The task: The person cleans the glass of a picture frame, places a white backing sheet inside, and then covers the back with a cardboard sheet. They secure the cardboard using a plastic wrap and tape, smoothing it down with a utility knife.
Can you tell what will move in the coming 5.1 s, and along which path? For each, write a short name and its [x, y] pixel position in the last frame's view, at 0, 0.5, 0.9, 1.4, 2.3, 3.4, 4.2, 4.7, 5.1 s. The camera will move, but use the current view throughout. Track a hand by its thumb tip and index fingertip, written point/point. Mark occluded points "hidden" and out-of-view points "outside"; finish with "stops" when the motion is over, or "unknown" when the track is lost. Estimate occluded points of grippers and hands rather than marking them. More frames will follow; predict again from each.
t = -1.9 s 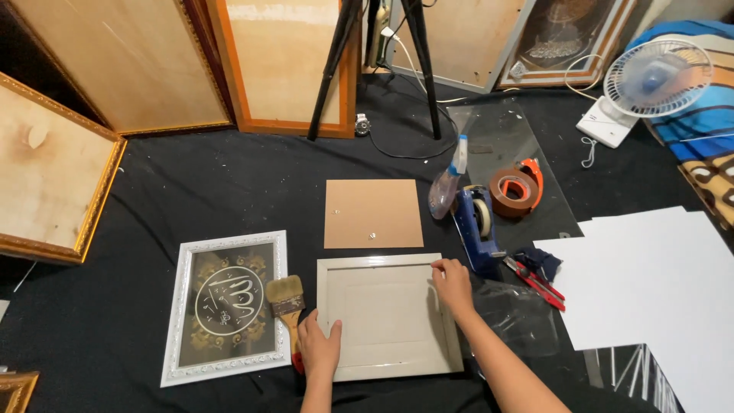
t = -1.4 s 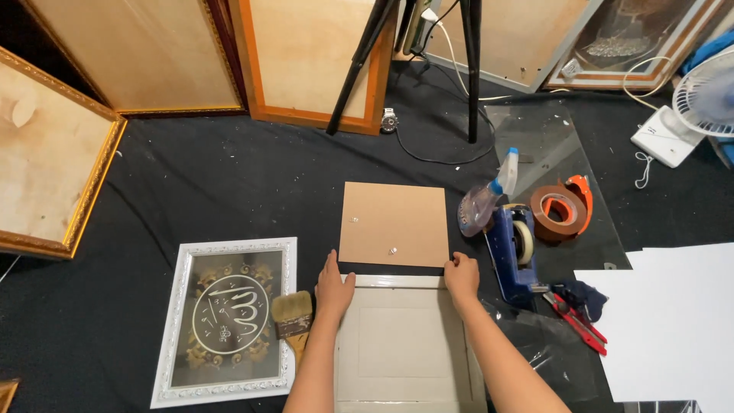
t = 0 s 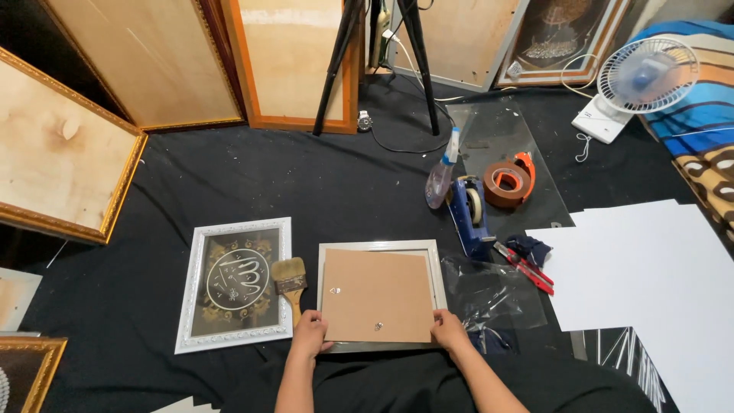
clear plastic sheet: [493, 294] [493, 294] [493, 294] [493, 294] [493, 294] [480, 270] [380, 281] [390, 263] [391, 264]
left hand: [323, 322]/[326, 320] [329, 320]/[330, 318] [324, 321]/[326, 312] [325, 324]/[326, 302] [352, 334]/[322, 302] [369, 341]/[338, 295] [351, 280]/[337, 275] [349, 287]/[345, 266] [346, 283]/[342, 261]
right hand: [439, 325]/[432, 315] [441, 317]/[439, 299] [443, 316]/[435, 299] [431, 319]/[429, 298] [430, 316]/[428, 298] [498, 271]/[505, 270] [427, 291]/[425, 284] [436, 287]/[441, 271] [433, 288]/[440, 270]

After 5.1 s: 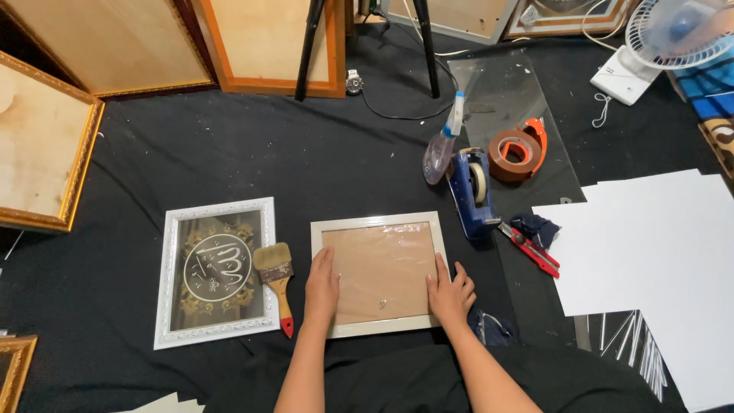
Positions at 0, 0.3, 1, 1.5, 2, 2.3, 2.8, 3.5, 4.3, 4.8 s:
clear plastic sheet: [383, 268] [396, 269] [486, 272] [385, 267] stops
paintbrush with red-tipped wooden handle: [278, 283] [278, 283] [273, 279] [315, 277] [400, 299] [464, 309] [458, 316] [455, 320] [454, 318] [451, 303]
left hand: [335, 273]/[331, 249] [365, 270]/[360, 239] [291, 303]/[269, 294] [311, 294]/[310, 286] [378, 307]/[363, 286] [375, 320]/[375, 307] [372, 318]/[380, 293] [372, 324]/[381, 306] stops
right hand: [430, 275]/[438, 255] [374, 310]/[385, 265] [551, 288]/[568, 304] [390, 303]/[369, 284] [402, 309]/[384, 285] [417, 308]/[413, 287] [407, 320]/[400, 311] [404, 320]/[401, 315] [403, 315]/[402, 310] [401, 311]/[401, 306]

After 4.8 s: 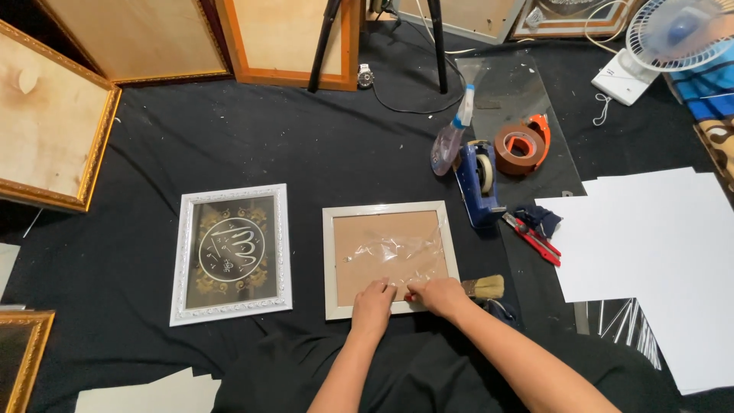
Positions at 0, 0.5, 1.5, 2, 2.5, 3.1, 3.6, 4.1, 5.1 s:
paintbrush with red-tipped wooden handle: [461, 290] [455, 283] [364, 303] [365, 307] [368, 305] [372, 303] [446, 222] [436, 221] [435, 218]
left hand: [383, 309]/[394, 289] [386, 311]/[393, 287] [334, 281]/[337, 268] [335, 272]/[338, 271] [335, 287]/[328, 264] [333, 288]/[328, 265] [361, 247]/[353, 229] [386, 246]/[374, 214] [386, 248]/[374, 214]
right hand: [413, 296]/[412, 292] [409, 293]/[411, 292] [334, 276]/[340, 272] [335, 274]/[340, 273] [332, 275]/[337, 274] [337, 272]/[343, 272] [396, 206]/[401, 214] [389, 208]/[397, 216] [392, 214]/[397, 214]

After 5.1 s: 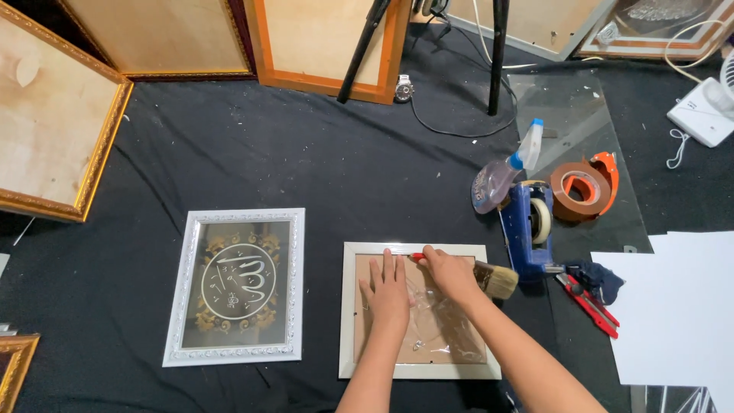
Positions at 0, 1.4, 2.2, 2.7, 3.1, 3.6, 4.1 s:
paintbrush with red-tipped wooden handle: [471, 271] [458, 313] [533, 365] [501, 378] [492, 380] [484, 373] [484, 372]
left hand: [411, 302]/[400, 258] [435, 332]/[427, 310] [461, 383]/[460, 369] [455, 373]/[451, 351] [457, 380]/[457, 356] [451, 380]/[457, 352] [449, 387]/[456, 353]
right hand: [421, 260]/[426, 259] [438, 272]/[442, 273] [502, 316]/[513, 302] [488, 329]/[489, 339] [483, 330]/[483, 339] [476, 326]/[483, 330] [475, 333]/[477, 321]

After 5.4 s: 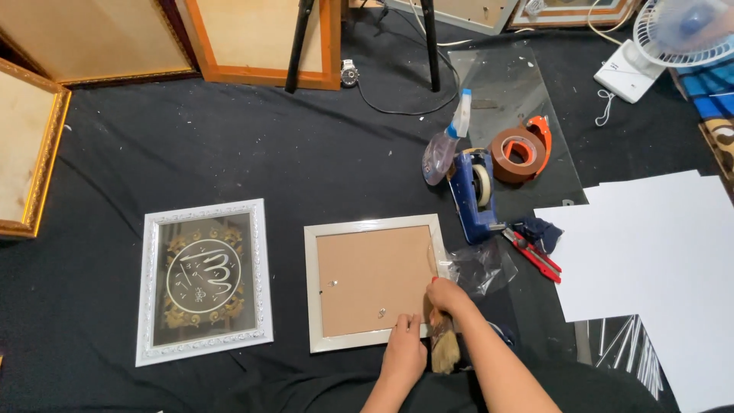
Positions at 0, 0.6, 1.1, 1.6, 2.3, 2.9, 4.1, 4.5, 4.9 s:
clear plastic sheet: [475, 266] [475, 266] [475, 266] [475, 266] [475, 266] [395, 284] [388, 284] [384, 277] [384, 275]
paintbrush with red-tipped wooden handle: [440, 328] [455, 336] [460, 312] [456, 313] [548, 322] [525, 321] stops
left hand: [417, 342]/[419, 313] [413, 359]/[406, 330] [380, 366]/[368, 335] [378, 360]/[367, 331] [409, 396]/[390, 362] [336, 311]/[306, 297] [337, 319]/[311, 306] stops
right hand: [440, 303]/[438, 296] [420, 293]/[425, 296] [401, 315]/[411, 309] [396, 316]/[409, 310] [511, 295]/[504, 273] [410, 352]/[405, 316] [415, 325]/[401, 317] [515, 221]/[503, 216] [502, 218]/[496, 220]

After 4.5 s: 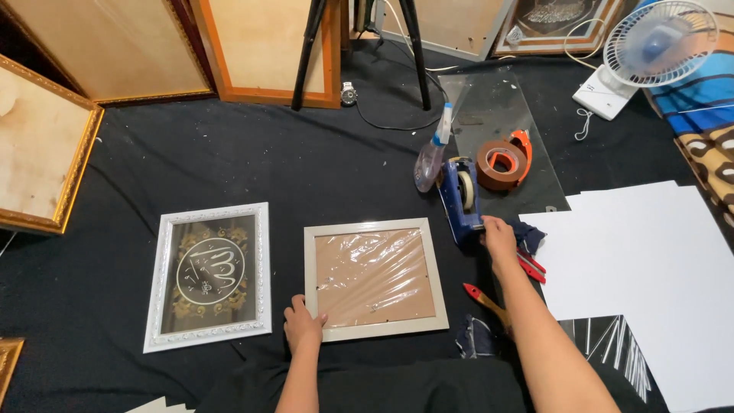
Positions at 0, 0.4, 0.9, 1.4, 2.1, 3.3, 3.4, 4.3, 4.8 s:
strip of clear tape: hidden [473, 215] [478, 222] [478, 231] [481, 234] hidden hidden hidden hidden
left hand: [321, 314]/[304, 300] [322, 314]/[305, 300] [321, 316]/[304, 300] [321, 314]/[303, 300] [321, 314]/[303, 299] [308, 292]/[299, 277] [307, 288]/[301, 270] [328, 279]/[311, 262] [350, 283]/[338, 269]
right hand: [490, 221]/[480, 218] [479, 219]/[474, 222] [484, 230]/[482, 225] [481, 236]/[485, 229] [479, 239]/[479, 244] [419, 310]/[435, 306] [419, 316]/[434, 310] [360, 246]/[355, 236] [362, 245]/[361, 245]

